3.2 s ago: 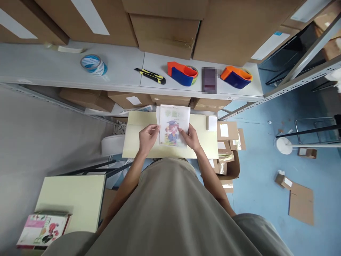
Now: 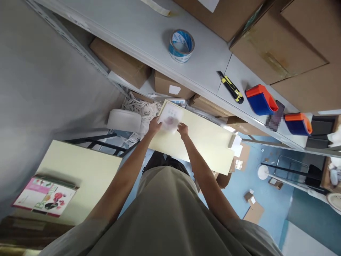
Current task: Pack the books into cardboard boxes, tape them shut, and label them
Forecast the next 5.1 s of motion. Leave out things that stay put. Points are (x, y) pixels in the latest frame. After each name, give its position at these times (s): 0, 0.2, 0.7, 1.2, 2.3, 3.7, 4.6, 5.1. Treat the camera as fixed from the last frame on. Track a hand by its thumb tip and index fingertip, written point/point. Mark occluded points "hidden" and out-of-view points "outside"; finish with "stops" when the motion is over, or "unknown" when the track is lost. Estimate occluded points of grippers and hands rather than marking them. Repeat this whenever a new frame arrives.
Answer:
small cardboard box with white labels: hidden hidden outside outside outside (212, 154) (216, 155) (219, 157)
left hand: (163, 123)/(162, 118) (159, 133)/(157, 128) (136, 197)/(137, 192) outside outside (196, 154)/(197, 150) (207, 156)/(201, 147) (207, 162)/(200, 139)
right hand: (177, 126)/(177, 123) (175, 135)/(177, 133) (148, 187)/(148, 179) outside/(85, 255) outside (228, 164)/(225, 159) (234, 160)/(228, 154) (236, 172)/(232, 164)

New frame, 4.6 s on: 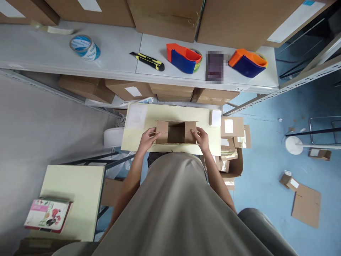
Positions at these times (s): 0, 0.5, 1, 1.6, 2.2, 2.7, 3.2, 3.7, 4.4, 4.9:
red-orange and blue tape dispenser: (184, 58) (184, 58) (184, 58) (184, 58) (184, 58) (184, 58) (184, 58) (184, 58) (183, 56) (177, 123)
left hand: (162, 136)/(158, 129) (162, 142)/(150, 122) (159, 133)/(160, 131) (157, 132)/(162, 129) (157, 132)/(162, 130) (160, 129)/(164, 126) (156, 126)/(158, 128) (159, 127)/(154, 121) (170, 94)/(173, 97) (169, 137)/(168, 134)
right hand: (192, 130)/(193, 128) (195, 141)/(194, 136) (196, 134)/(194, 133) unknown

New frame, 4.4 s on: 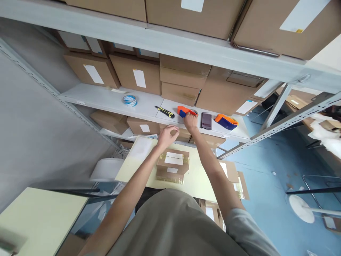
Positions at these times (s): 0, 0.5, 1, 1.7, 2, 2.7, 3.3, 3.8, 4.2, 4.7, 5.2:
red-orange and blue tape dispenser: (186, 112) (177, 154) (174, 163) (174, 170) (178, 168) (181, 154) (185, 162) (187, 165) (215, 167) (201, 169) (199, 168)
left hand: (177, 131)/(179, 133) (171, 164)/(170, 163) (167, 164)/(166, 159) (167, 160)/(166, 161) (166, 160)/(167, 163) (156, 154)/(155, 157) (160, 153)/(157, 150) (174, 158)/(173, 152) stops
right hand: (185, 117)/(186, 115) (173, 161)/(175, 158) (173, 169)/(175, 165) (175, 174)/(177, 171) (175, 166)/(181, 170) (176, 153)/(186, 157) (180, 162)/(188, 165) (183, 165)/(190, 169) (210, 166)/(219, 170) (198, 168)/(203, 168) (197, 169)/(201, 171)

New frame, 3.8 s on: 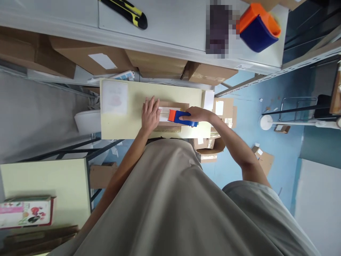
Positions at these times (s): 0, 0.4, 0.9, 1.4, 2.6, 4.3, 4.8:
small cardboard box with white labels: (166, 116) (167, 116) (168, 115) (169, 116) (155, 123) (158, 121) (158, 120)
red-orange and blue tape dispenser: (183, 118) (217, 115) (198, 116) (195, 116) (185, 123) (178, 14) (178, 14)
left hand: (164, 111)/(161, 102) (162, 110)/(160, 101) (163, 110)/(159, 100) (162, 111)/(159, 100) (149, 118)/(146, 107) (149, 120)/(139, 118) (144, 122)/(142, 118)
right hand: (178, 121)/(186, 122) (211, 117)/(221, 119) (195, 118)/(201, 115) (194, 119)/(199, 120) (184, 127)/(190, 123) (167, 122)/(176, 114) (179, 122)/(175, 115)

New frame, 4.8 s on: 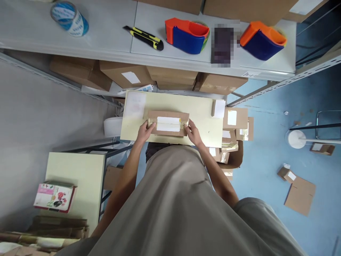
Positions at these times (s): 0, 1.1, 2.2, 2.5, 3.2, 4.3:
book in translucent white sleeve: (135, 105) (135, 105) (135, 105) (135, 105) (135, 105) (130, 97)
small cardboard box with white labels: (168, 124) (172, 110) (167, 120) (157, 118) (168, 117) (167, 115)
right hand: (186, 125)/(184, 119) (198, 118)/(193, 115) (195, 122)/(193, 114) (178, 120)/(187, 112) (191, 118)/(190, 122) (184, 114)/(184, 112)

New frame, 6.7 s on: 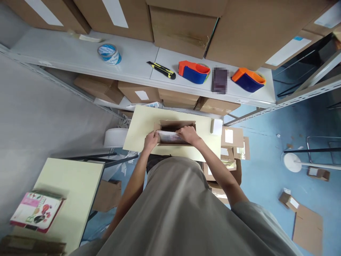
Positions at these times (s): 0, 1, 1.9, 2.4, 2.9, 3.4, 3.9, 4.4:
book in translucent white sleeve: (170, 137) (177, 131) hidden hidden hidden hidden hidden hidden
red-orange and blue tape dispenser: (194, 72) (194, 72) (194, 72) (194, 71) (184, 129) (177, 139) (175, 148) (175, 146)
left hand: (156, 132)/(158, 136) (166, 136)/(162, 122) (165, 127)/(168, 127) (184, 96)/(188, 97) (174, 139)/(174, 138) (168, 141)/(168, 134) (167, 141)/(168, 141) (165, 138)/(166, 138)
right hand: (179, 134)/(178, 136) (191, 138)/(194, 129) (194, 124)/(193, 118) (194, 78)/(196, 73) (180, 137)/(177, 135) (175, 147)/(176, 140) (177, 157)/(181, 151) (177, 154)/(181, 145)

